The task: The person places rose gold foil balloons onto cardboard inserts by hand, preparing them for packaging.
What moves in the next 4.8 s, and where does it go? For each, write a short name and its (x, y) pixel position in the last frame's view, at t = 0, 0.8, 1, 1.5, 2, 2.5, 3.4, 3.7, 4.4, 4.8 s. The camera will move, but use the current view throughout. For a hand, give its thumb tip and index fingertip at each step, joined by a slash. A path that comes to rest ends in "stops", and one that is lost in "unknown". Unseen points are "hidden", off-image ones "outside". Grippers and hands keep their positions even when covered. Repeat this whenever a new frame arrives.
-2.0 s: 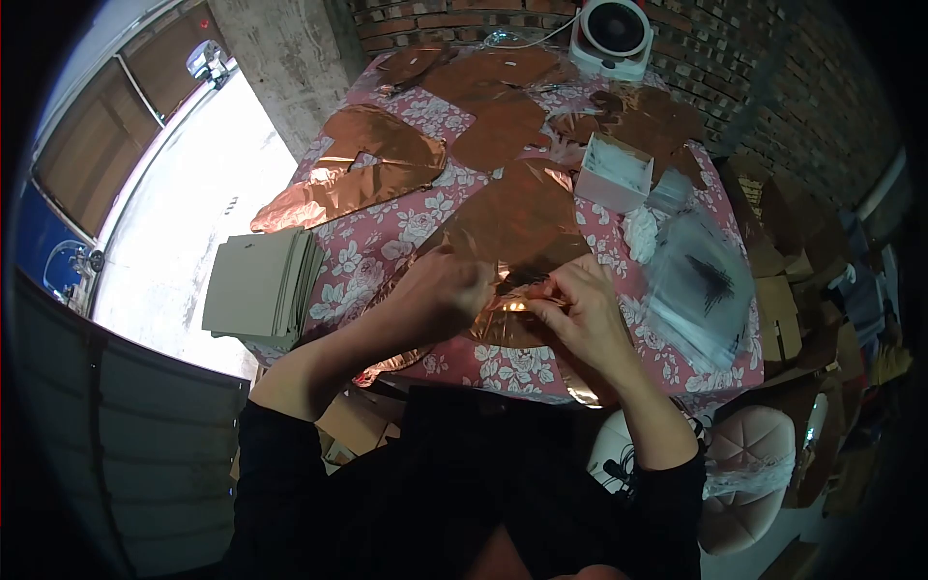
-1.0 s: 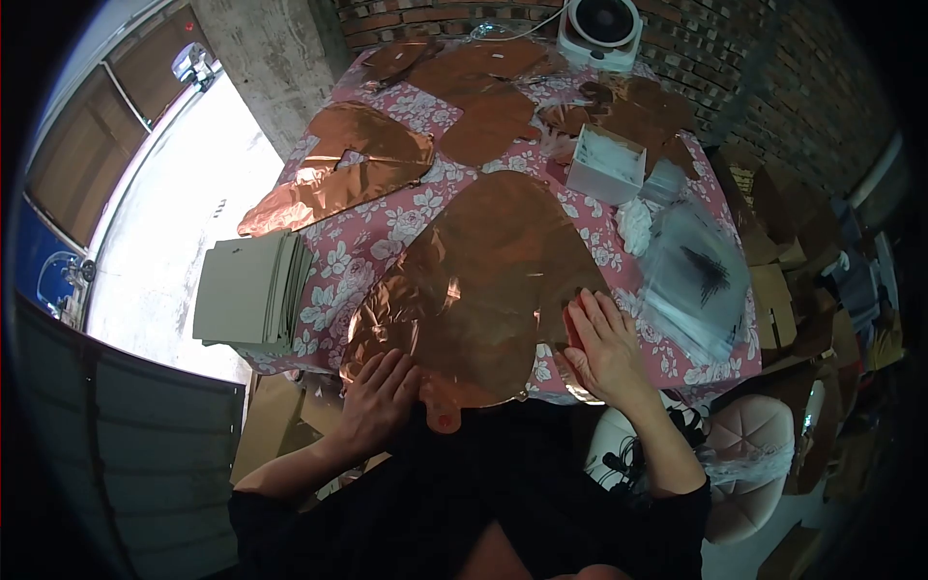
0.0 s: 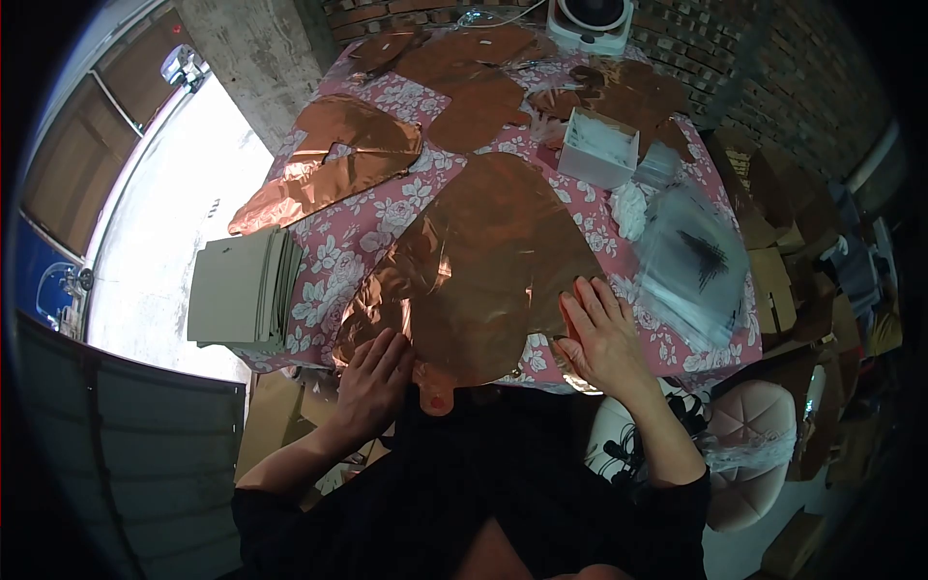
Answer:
rose gold A-shaped foil balloon: (480, 271) (480, 271) (480, 271) (480, 271) (487, 273) (490, 271) (504, 273) (506, 270) (505, 264) (503, 262)
left hand: (402, 376)/(409, 351) (399, 378)/(405, 349) (401, 380)/(407, 351) (398, 391)/(404, 348) (480, 254)/(489, 225) (480, 277)/(495, 225) (477, 279)/(502, 214) (480, 284)/(501, 214) (487, 279)/(501, 215) (493, 276)/(499, 217)
right hand: (564, 343)/(571, 297) (539, 338)/(546, 284) (506, 341)/(508, 286) (495, 344)/(494, 292) (495, 343)/(496, 291) (498, 323)/(499, 284) (683, 201)/(680, 204) (667, 163)/(666, 168) (680, 132)/(682, 139) (633, 113)/(643, 119)

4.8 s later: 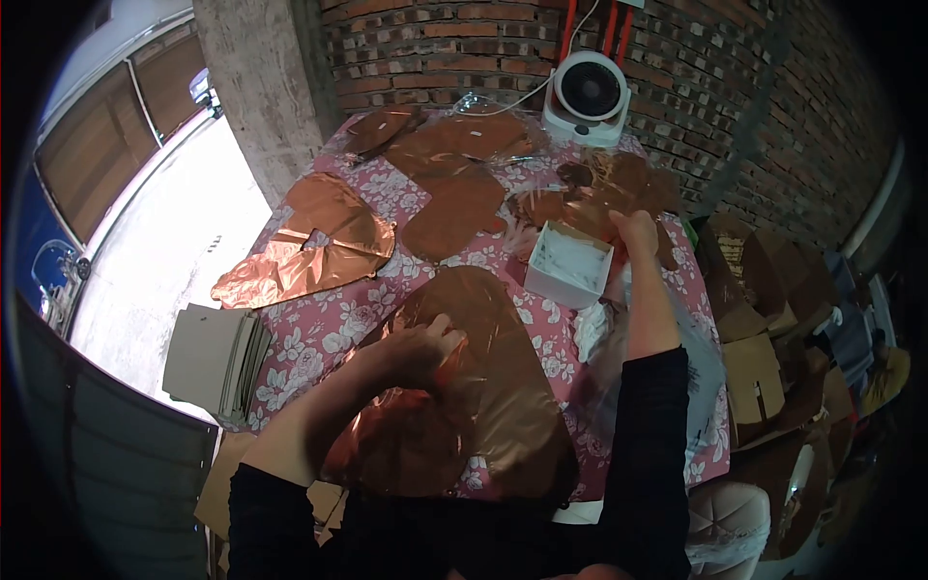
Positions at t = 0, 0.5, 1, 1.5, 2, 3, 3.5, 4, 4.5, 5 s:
rose gold A-shaped foil balloon: (455, 380) (458, 379) (455, 380) (457, 382) (456, 384) (421, 405) stops
rose gold curved letter foil balloon: (615, 191) (613, 190) (613, 191) (600, 194) (615, 199) (526, 359) (517, 366) (418, 417) (418, 409) (419, 429)
left hand: (443, 393)/(456, 335) (437, 386)/(457, 337) (436, 380)/(456, 337) (444, 396)/(457, 328) (454, 353)/(450, 318) (431, 267)/(510, 287) (468, 392)/(473, 317) (382, 304)/(404, 305) (347, 266)/(375, 250) (365, 365)/(401, 346)
right hand: (615, 219)/(626, 223) (603, 223)/(616, 222) (612, 213)/(619, 216) (633, 159)/(634, 159) (667, 160)/(672, 162) (591, 233)/(585, 260) (586, 239)/(567, 251) (546, 367)/(556, 388) (528, 402)/(528, 410) (514, 318)/(470, 311)

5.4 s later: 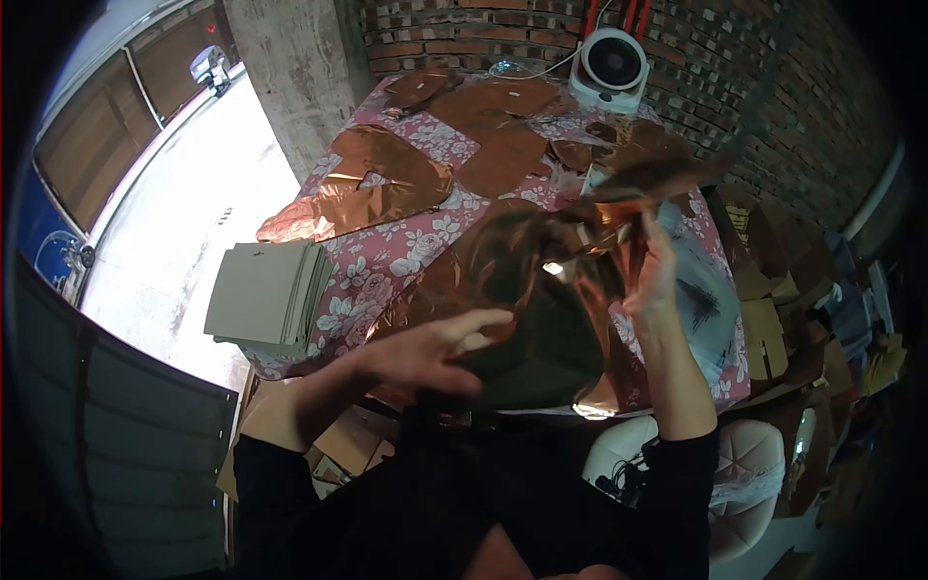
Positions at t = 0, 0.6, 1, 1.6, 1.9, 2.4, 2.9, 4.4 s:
rose gold curved letter foil balloon: (551, 304) (493, 312) (493, 306) (494, 311) (492, 316) (486, 315) (465, 315) (470, 318)
left hand: (476, 380)/(504, 318) (434, 365)/(433, 378) (427, 352)/(435, 353) (412, 340)/(409, 341) (412, 340)/(407, 343) (420, 342)/(413, 347) (389, 331)/(374, 335) (407, 386)/(404, 381)
right hand: (648, 211)/(626, 200) (554, 226)/(554, 242) (548, 230)/(565, 240) (638, 293)/(627, 307) (640, 311)/(628, 323) (535, 355)/(538, 319) (483, 385)/(485, 324) (482, 393)/(476, 334)

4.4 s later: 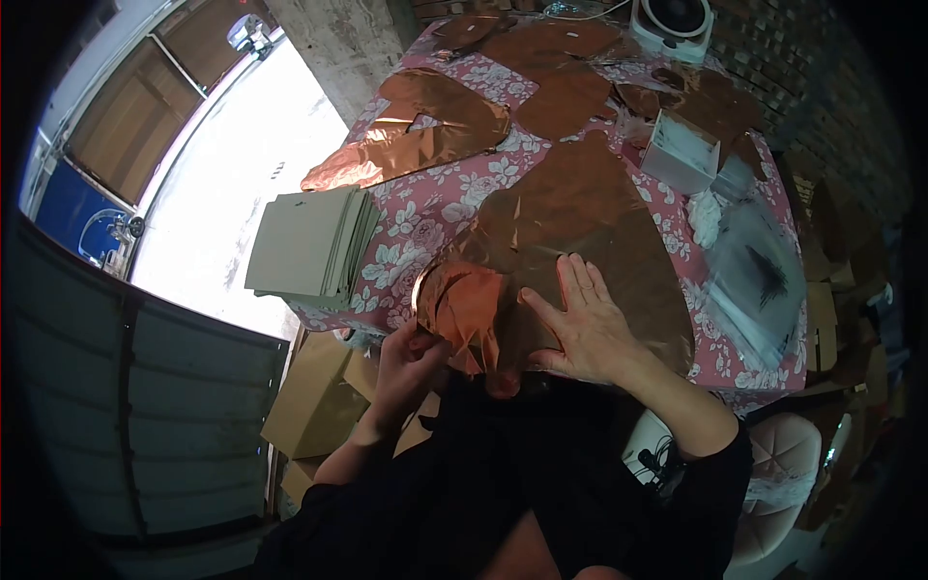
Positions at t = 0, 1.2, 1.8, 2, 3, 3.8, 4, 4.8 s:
rose gold curved letter foil balloon: (526, 271) (550, 254) stops
left hand: (452, 345)/(449, 338) (512, 342)/(528, 289) (524, 333)/(533, 278) (527, 331)/(536, 278) (532, 332)/(523, 287) (541, 345)/(525, 289) (535, 343)/(524, 289) (456, 252)/(443, 247)
right hand: (534, 356)/(532, 289) (543, 357)/(561, 269) (541, 354)/(546, 282) (550, 347)/(552, 284) (542, 354)/(548, 281) (550, 310)/(562, 246) (543, 316)/(556, 252) unknown

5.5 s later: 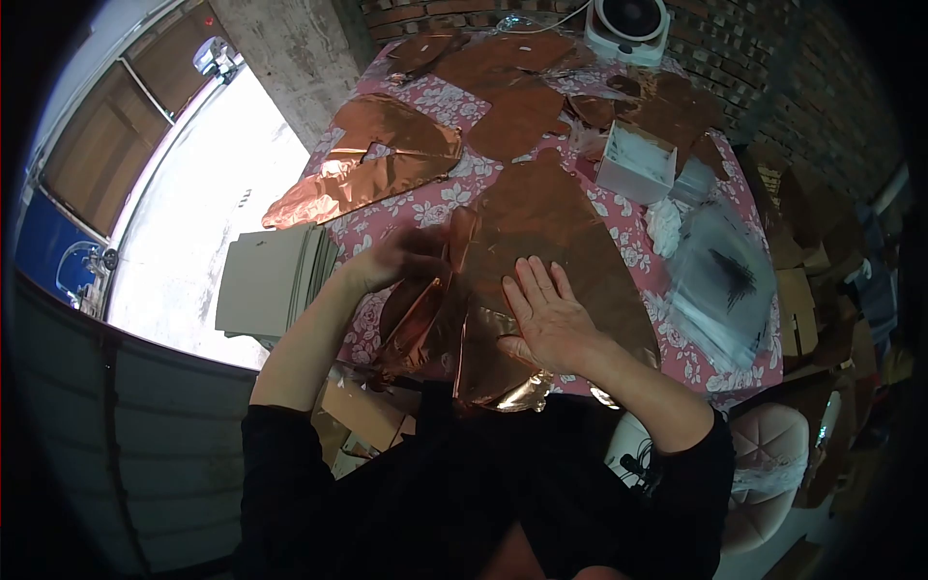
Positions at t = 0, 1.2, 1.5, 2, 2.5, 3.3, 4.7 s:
rose gold A-shaped foil balloon: (522, 293) (543, 291) (543, 291) (543, 291) (541, 291) (541, 291) (550, 295)
rose gold curved letter foil balloon: (508, 280) (524, 274) stops
left hand: (447, 267)/(460, 252) (509, 247)/(507, 214) (483, 206)/(496, 194) (484, 206)/(496, 190) (481, 196)/(492, 212) (513, 245)/(502, 200) (490, 291)/(508, 248)

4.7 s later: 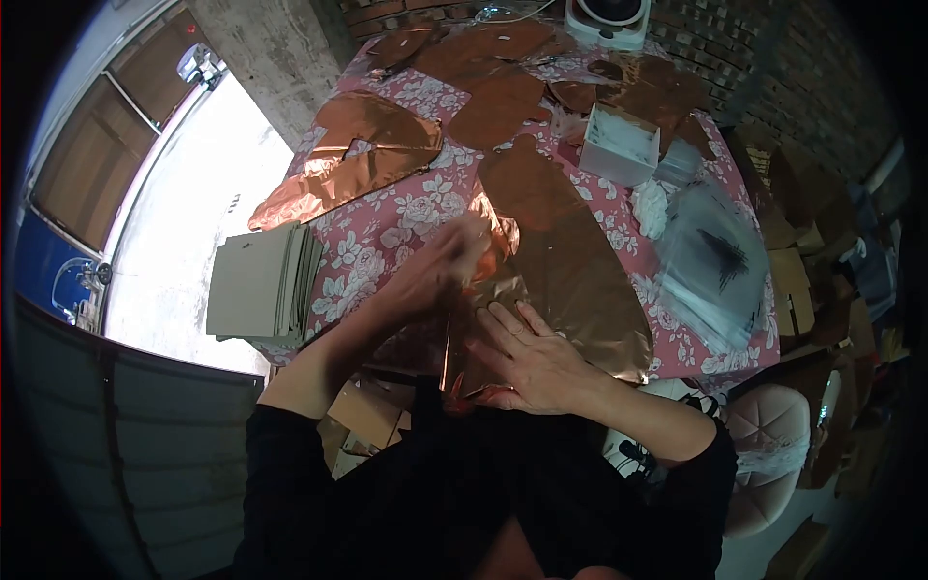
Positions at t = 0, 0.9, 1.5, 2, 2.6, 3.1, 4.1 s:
rose gold A-shaped foil balloon: (534, 281) (532, 284) (506, 280) stops
left hand: (473, 280)/(489, 236) (477, 350)/(498, 255) (474, 344)/(499, 261) (471, 317)/(487, 258) (469, 314)/(481, 235) (472, 310)/(483, 250) (470, 308)/(487, 244)
right hand: (488, 401)/(475, 340) (636, 347)/(653, 347) (507, 340)/(484, 314) (568, 279)/(571, 244) (542, 230)/(558, 188) (524, 276)/(545, 221) (546, 318)/(544, 263)

